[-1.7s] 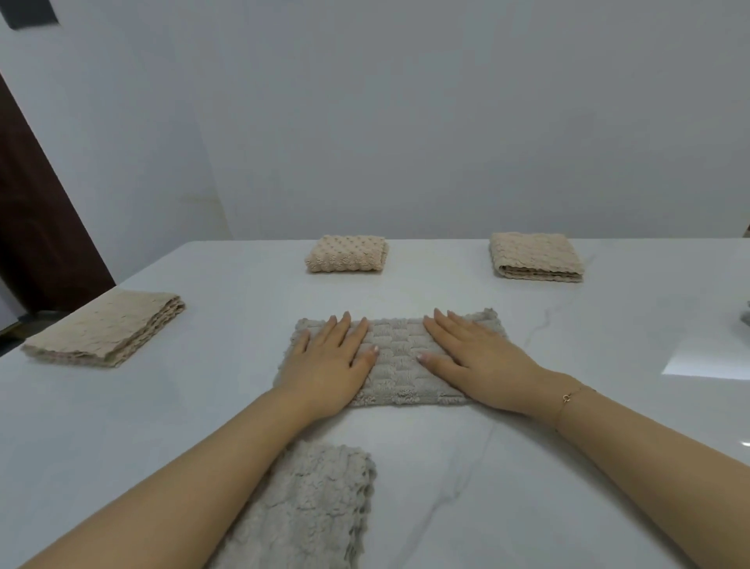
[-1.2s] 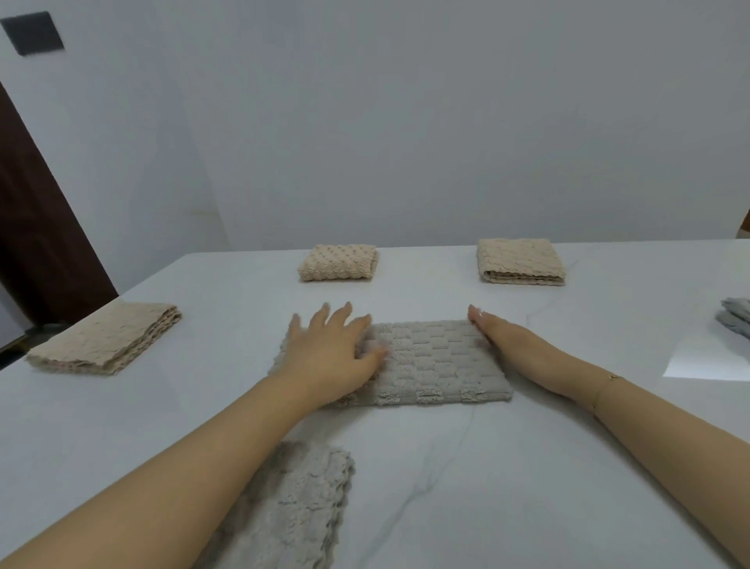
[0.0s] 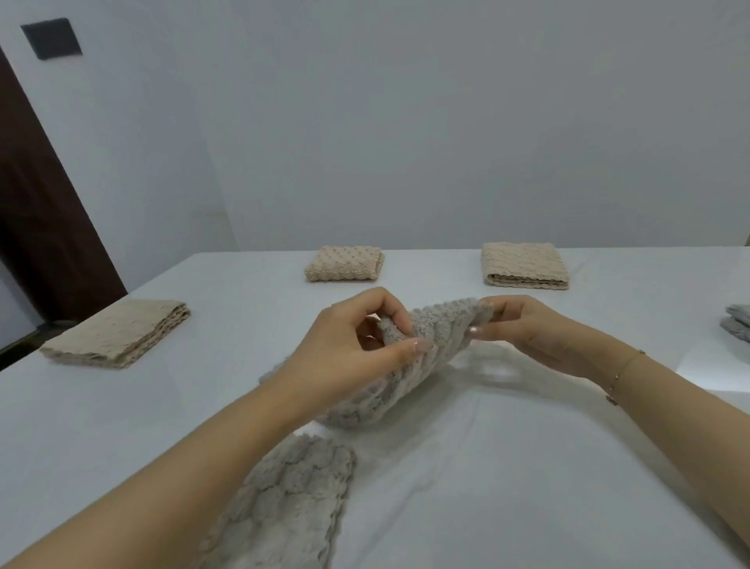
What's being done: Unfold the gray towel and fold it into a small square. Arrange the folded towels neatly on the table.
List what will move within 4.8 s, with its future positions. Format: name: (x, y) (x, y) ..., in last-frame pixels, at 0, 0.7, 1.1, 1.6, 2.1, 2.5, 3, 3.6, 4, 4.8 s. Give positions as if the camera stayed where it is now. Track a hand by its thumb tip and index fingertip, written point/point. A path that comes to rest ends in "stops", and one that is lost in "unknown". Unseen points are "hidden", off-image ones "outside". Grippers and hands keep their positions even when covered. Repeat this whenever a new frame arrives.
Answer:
gray textured towel: (393, 364) (340, 366) (338, 372) (336, 372) (334, 372) (405, 367) (690, 552) outside outside outside
left hand: (431, 343)/(409, 336) (277, 352)/(271, 362) (272, 349)/(268, 344) (286, 368)/(282, 354) (286, 362)/(277, 348) (346, 361)/(344, 338) (569, 471)/(575, 445) (590, 479)/(599, 446) (445, 389)/(437, 317) outside
right hand: (468, 342)/(454, 331) (330, 319)/(341, 326) (337, 312)/(342, 295) (305, 386)/(319, 338) (333, 342)/(378, 345) (414, 355)/(423, 336) (747, 560)/(704, 520) outside (532, 460)/(524, 333) (28, 280)/(98, 236)

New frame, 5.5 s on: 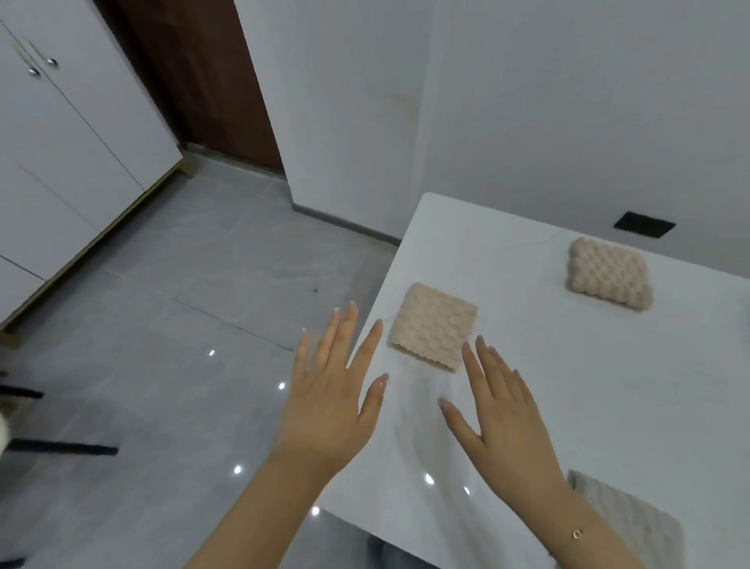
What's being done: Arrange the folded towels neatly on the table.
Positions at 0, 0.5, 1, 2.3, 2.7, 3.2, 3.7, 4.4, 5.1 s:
left hand: (381, 370)/(372, 321) (401, 302)/(410, 268) (407, 282)/(422, 273) (440, 293)/(460, 291) (434, 316)/(460, 326) (442, 292)/(472, 296) (446, 293)/(477, 299) (460, 260)/(498, 268) (508, 215)/(536, 232)
right hand: (449, 398)/(473, 340) (448, 336)/(486, 308) (411, 342)/(444, 349) (432, 336)/(448, 358) (423, 327)/(443, 355) (426, 308)/(449, 337) (427, 310)/(452, 335) (442, 291)/(469, 325) (488, 218)/(491, 252)

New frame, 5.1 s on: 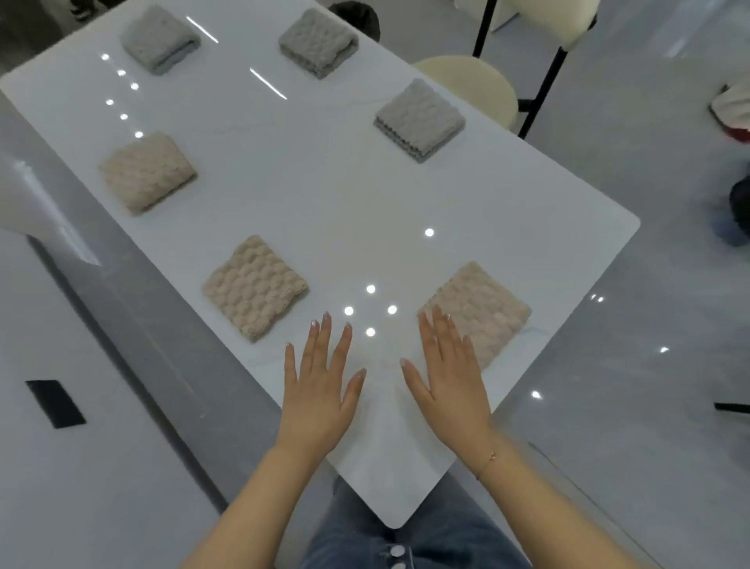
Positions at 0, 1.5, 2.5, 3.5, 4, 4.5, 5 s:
beige bumpy folded towel: (255, 287) (259, 256) (208, 257) (197, 233) (197, 233) (197, 233) (234, 258)
left hand: (358, 370)/(343, 325) (270, 239)/(270, 245) (231, 256)/(226, 255) (239, 283)/(265, 265) (234, 279)/(256, 249) (232, 272)/(251, 240) (229, 254)/(234, 254)
right hand: (406, 360)/(424, 314) (282, 324)/(301, 324) (264, 285)/(277, 290) (248, 295)/(282, 280) (222, 293)/(268, 289) (237, 280)/(276, 276) (264, 304)/(272, 304)

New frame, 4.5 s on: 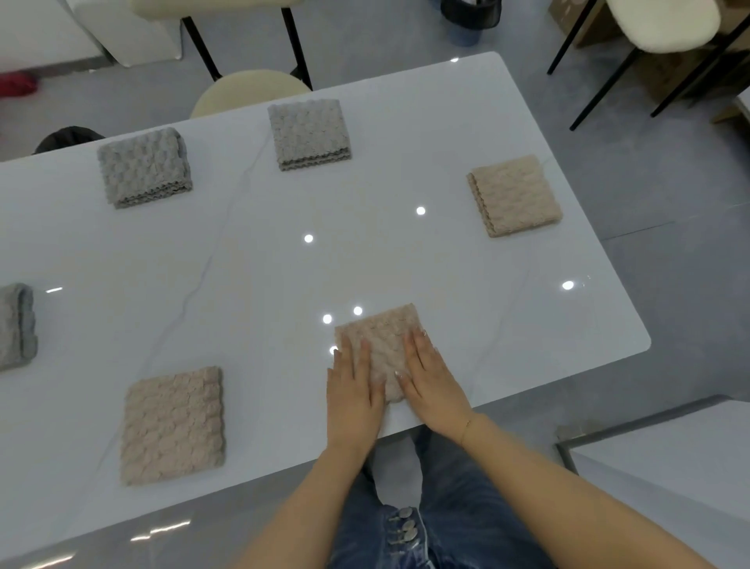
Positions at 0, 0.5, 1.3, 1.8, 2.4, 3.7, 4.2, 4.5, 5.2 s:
beige folded towel: (173, 425) (173, 425) (173, 425) (162, 430) (154, 415) (161, 426) stops
left hand: (378, 372)/(359, 336) (355, 368)/(352, 365) (160, 397)/(149, 372) (136, 433)/(128, 426) (135, 379)/(134, 375) (121, 435)/(117, 446) (109, 434)/(112, 437) (21, 438)/(26, 408) outside
right hand: (397, 368)/(411, 328) (424, 358)/(427, 351) (249, 379)/(248, 355) (181, 394)/(210, 372) (186, 416)/(207, 410) (197, 434)/(206, 430) (193, 438)/(209, 425) (113, 433)/(145, 385) outside

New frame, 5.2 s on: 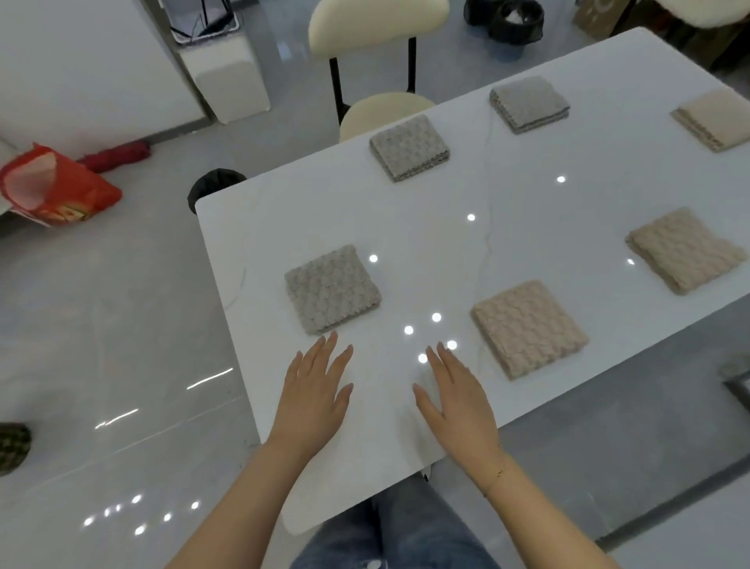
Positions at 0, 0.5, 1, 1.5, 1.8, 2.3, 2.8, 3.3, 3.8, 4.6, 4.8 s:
gray folded towel: (333, 289) (333, 289) (332, 293) (334, 298) (324, 295) (299, 296) (302, 295) (300, 300) stops
left hand: (348, 383)/(345, 355) (298, 342)/(307, 319) (293, 288)/(311, 269) (343, 260)/(353, 253) (312, 253)/(304, 251) (263, 280)/(257, 274) (288, 267)/(287, 263) (294, 266)/(299, 264) (297, 272)/(295, 270) (287, 277)/(313, 266) (281, 258)/(311, 243)
right hand: (419, 387)/(430, 347) (362, 372)/(381, 339) (305, 355)/(339, 340) (314, 328)/(333, 337) (314, 307)/(324, 319) (305, 305)/(305, 311) (321, 295)/(329, 302) (319, 307)/(317, 315) (301, 306)/(328, 313) (294, 304)/(331, 304) (297, 293)/(333, 294)

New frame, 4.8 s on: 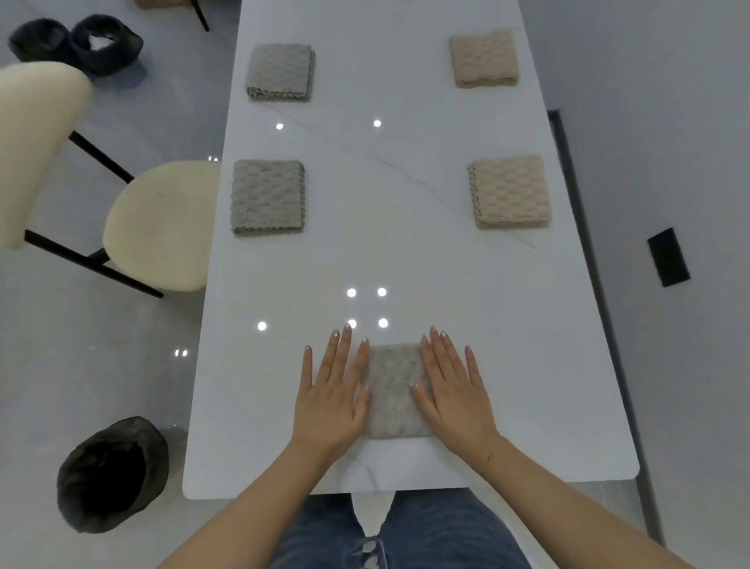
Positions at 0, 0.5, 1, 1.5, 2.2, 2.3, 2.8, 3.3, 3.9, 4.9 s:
gray textured towel: (267, 196) (267, 196) (267, 196) (267, 196) (267, 200) (268, 202) (267, 210) stops
left hand: (364, 384)/(358, 341) (240, 341)/(250, 294) (204, 287)/(223, 250) (199, 196)/(231, 175) (255, 168)/(267, 164) (255, 169)/(268, 169) (251, 170)/(263, 174) (253, 168)/(265, 169) (254, 142)/(275, 133) (306, 32)/(327, 27)
right hand: (416, 379)/(428, 340) (288, 371)/(331, 335) (240, 325)/(285, 301) (192, 247)/(249, 250) (257, 213)/(270, 225) (256, 209)/(265, 219) (259, 222)/(267, 235) (260, 224)/(268, 233) (278, 219)/(317, 229) (294, 54)/(330, 83)

